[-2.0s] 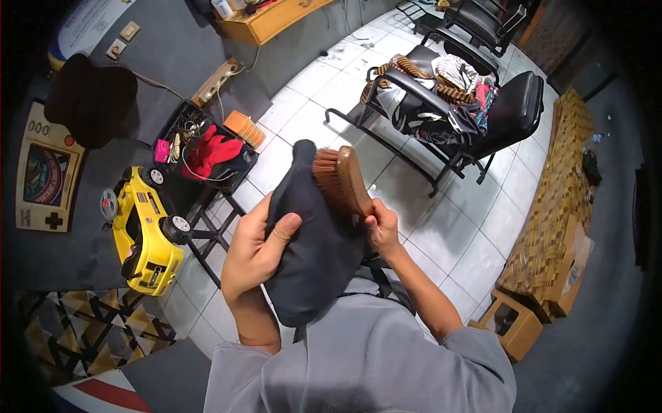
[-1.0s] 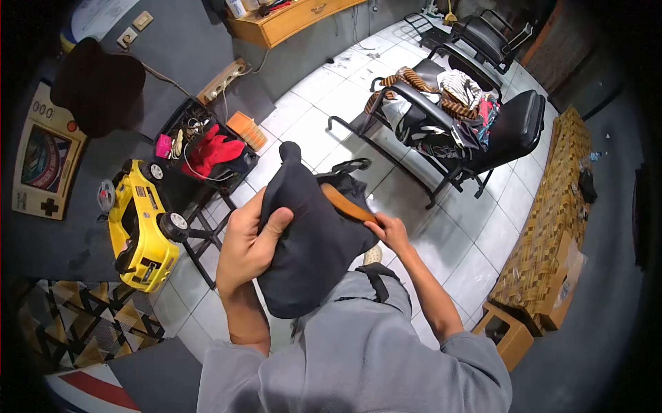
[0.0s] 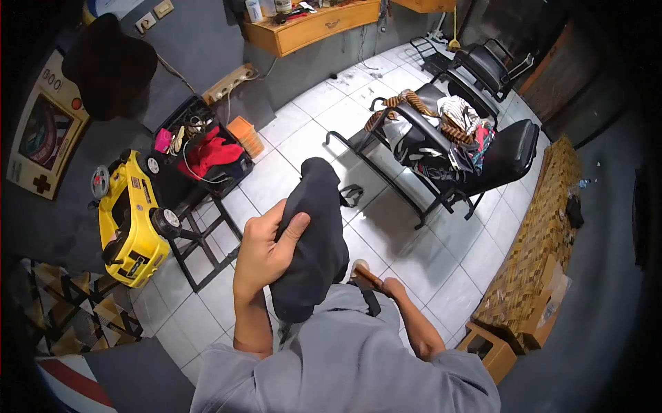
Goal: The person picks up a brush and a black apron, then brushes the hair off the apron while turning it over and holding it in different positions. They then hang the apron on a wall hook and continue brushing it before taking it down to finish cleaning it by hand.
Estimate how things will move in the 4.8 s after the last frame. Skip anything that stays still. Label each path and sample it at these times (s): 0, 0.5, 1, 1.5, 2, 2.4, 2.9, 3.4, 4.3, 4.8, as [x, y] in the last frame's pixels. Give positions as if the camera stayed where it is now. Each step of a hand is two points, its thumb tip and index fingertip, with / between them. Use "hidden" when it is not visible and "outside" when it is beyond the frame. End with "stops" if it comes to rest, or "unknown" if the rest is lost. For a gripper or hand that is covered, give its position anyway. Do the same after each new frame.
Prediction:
black apron: [317, 240] [299, 246] [260, 259] [238, 288] [290, 288] [318, 284] [360, 252] [377, 239] [373, 241] [377, 235]
wooden hand brush: [367, 276] [331, 216] [345, 237] [348, 261] [352, 232] [360, 272] [390, 237] [412, 220] [415, 207] [373, 271]
left hand: [306, 214]/[303, 216] [302, 218]/[291, 227] [263, 230]/[256, 242] [246, 273]/[250, 269] [305, 255]/[296, 259] [327, 248]/[316, 258] [359, 227]/[349, 240] [388, 210]/[376, 218] [385, 205]/[381, 211] [384, 196]/[385, 204]
right hand: [374, 279]/[385, 286] [340, 246]/[334, 260] [355, 262]/[361, 268] [349, 264]/[354, 260] [354, 269]/[339, 282] [362, 277]/[367, 281] [396, 248]/[388, 265] [413, 253]/[403, 265] [419, 240]/[401, 257] [382, 277]/[388, 285]

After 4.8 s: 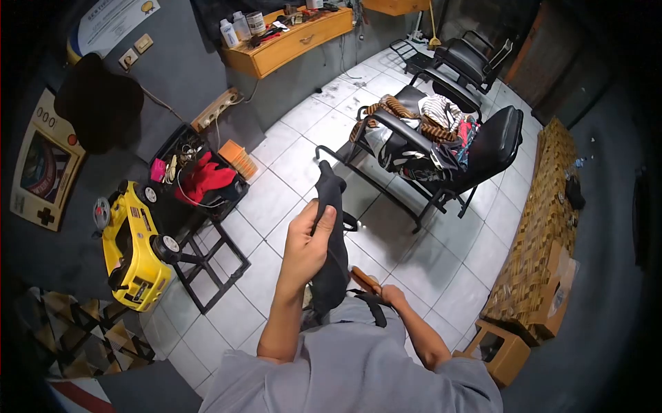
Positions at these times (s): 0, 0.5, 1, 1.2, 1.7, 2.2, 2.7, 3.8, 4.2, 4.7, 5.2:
black apron: [333, 246] [336, 253] [335, 237] [344, 246] [337, 223] [350, 242] [350, 243] [371, 249] [352, 242] [347, 253] [350, 241]
wooden hand brush: [365, 280] [350, 219] [364, 252] [356, 211] [366, 275] [328, 213] [377, 232] [373, 221] [374, 288] [350, 219] [364, 267]
left hand: [333, 207]/[339, 215] [331, 198]/[336, 211] [323, 190]/[334, 185] [339, 191]/[343, 180] [305, 176]/[312, 164] [329, 193]/[334, 175] [322, 199]/[329, 182] [376, 209]/[382, 197] [348, 205]/[353, 187] [344, 199]/[354, 188] [359, 207]/[348, 178]
right hand: [374, 285]/[383, 292] [365, 254]/[355, 269] [374, 267]/[374, 279] [374, 251]/[357, 261] [373, 284]/[373, 287] [345, 239]/[351, 240] [383, 256]/[381, 265] [386, 254]/[366, 242] [379, 288]/[386, 294] [371, 257]/[359, 276] [372, 277]/[377, 285]

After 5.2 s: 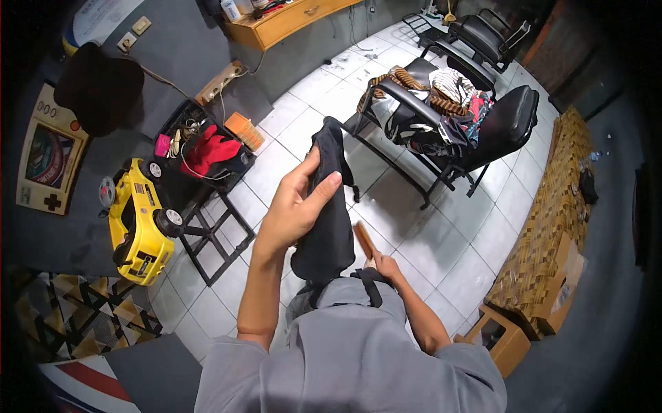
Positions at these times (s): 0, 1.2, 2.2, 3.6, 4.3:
black apron: [331, 215] [279, 206] [279, 218] [252, 196] [212, 176]
wooden hand brush: [365, 242] [363, 154] [311, 185] [318, 232] [314, 244]
left hand: [339, 177]/[332, 146] [302, 136]/[317, 125] [295, 165]/[285, 116] [231, 115]/[251, 92] [161, 89]/[184, 62]
right hand: [373, 252]/[378, 262] [348, 193]/[345, 192] [326, 206]/[322, 196] [330, 235]/[331, 225] [335, 245]/[346, 242]

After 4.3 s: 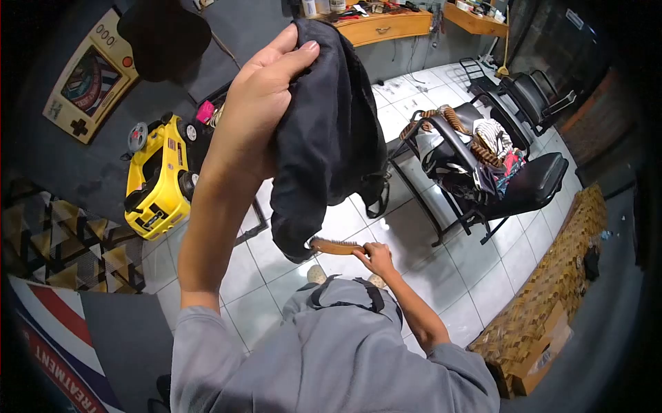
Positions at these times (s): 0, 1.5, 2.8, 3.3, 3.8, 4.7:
black apron: [326, 139] [324, 153] [348, 160] [316, 166] [320, 205] [322, 206]
wooden hand brush: [336, 247] [336, 261] [340, 222] [337, 234] [318, 222] [329, 245]
left hand: [317, 45]/[336, 35] [301, 65]/[331, 39] [337, 111]/[325, 87] [287, 115]/[284, 91] [291, 150]/[285, 114] [298, 169]/[292, 119]
right hand: [356, 253]/[366, 253] [344, 259]/[357, 255] [342, 237]/[329, 238] [348, 251]/[344, 269] [324, 238]/[322, 249] [335, 259]/[343, 264]

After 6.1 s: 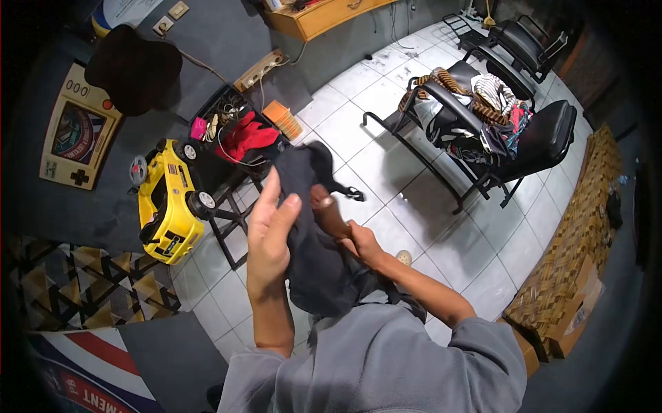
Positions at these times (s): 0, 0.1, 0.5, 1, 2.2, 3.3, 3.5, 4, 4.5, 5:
black apron: [319, 243] [327, 237] [308, 239] [341, 237] [341, 259] [341, 254] [318, 227] [344, 246] [326, 216] [352, 250]
wooden hand brush: [328, 214] [338, 201] [379, 232] [392, 209] [366, 229] [359, 202] [422, 176] [368, 234] [429, 262] [370, 204]
left hand: [296, 196]/[290, 154] [314, 208]/[305, 165] [278, 228]/[270, 172] [314, 213]/[308, 197] [318, 262]/[316, 259] [311, 238]/[315, 234] [276, 218]/[279, 204] [333, 247]/[338, 248] [281, 222]/[275, 204] [323, 234]/[326, 232]
right hand: [337, 241]/[342, 230] [334, 228]/[337, 216] [381, 243]/[391, 245] [383, 239]/[377, 246] [357, 259]/[359, 258] [369, 229]/[374, 235] [379, 208]/[378, 207] [385, 255]/[391, 256] [389, 219]/[387, 203] [383, 229]/[388, 230]

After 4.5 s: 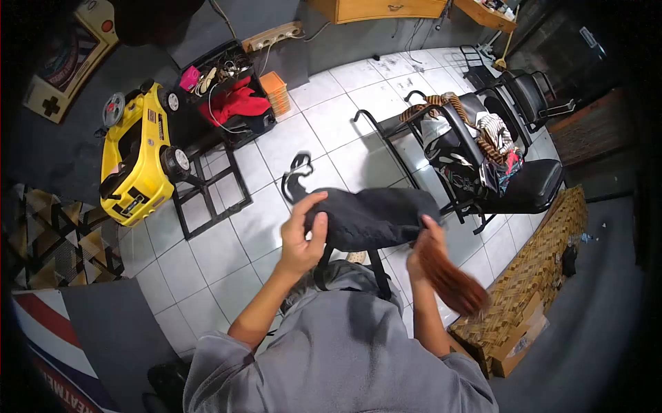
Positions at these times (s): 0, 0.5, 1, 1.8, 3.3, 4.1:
black apron: [367, 217] [350, 250] [352, 207] [396, 211] [316, 283] [303, 371]
wooden hand brush: [451, 279] [378, 207] [374, 206] [441, 196] [334, 249] [348, 344]
left hand: [322, 214]/[320, 192] [322, 228]/[323, 226] [324, 229]/[333, 212] [386, 223]/[382, 218] [315, 267]/[319, 267] [316, 381]/[331, 365]
right hand: [419, 231]/[421, 216] [387, 235]/[390, 236] [392, 239]/[390, 226] [424, 222]/[424, 214] [344, 280]/[338, 261] [331, 365]/[334, 359]

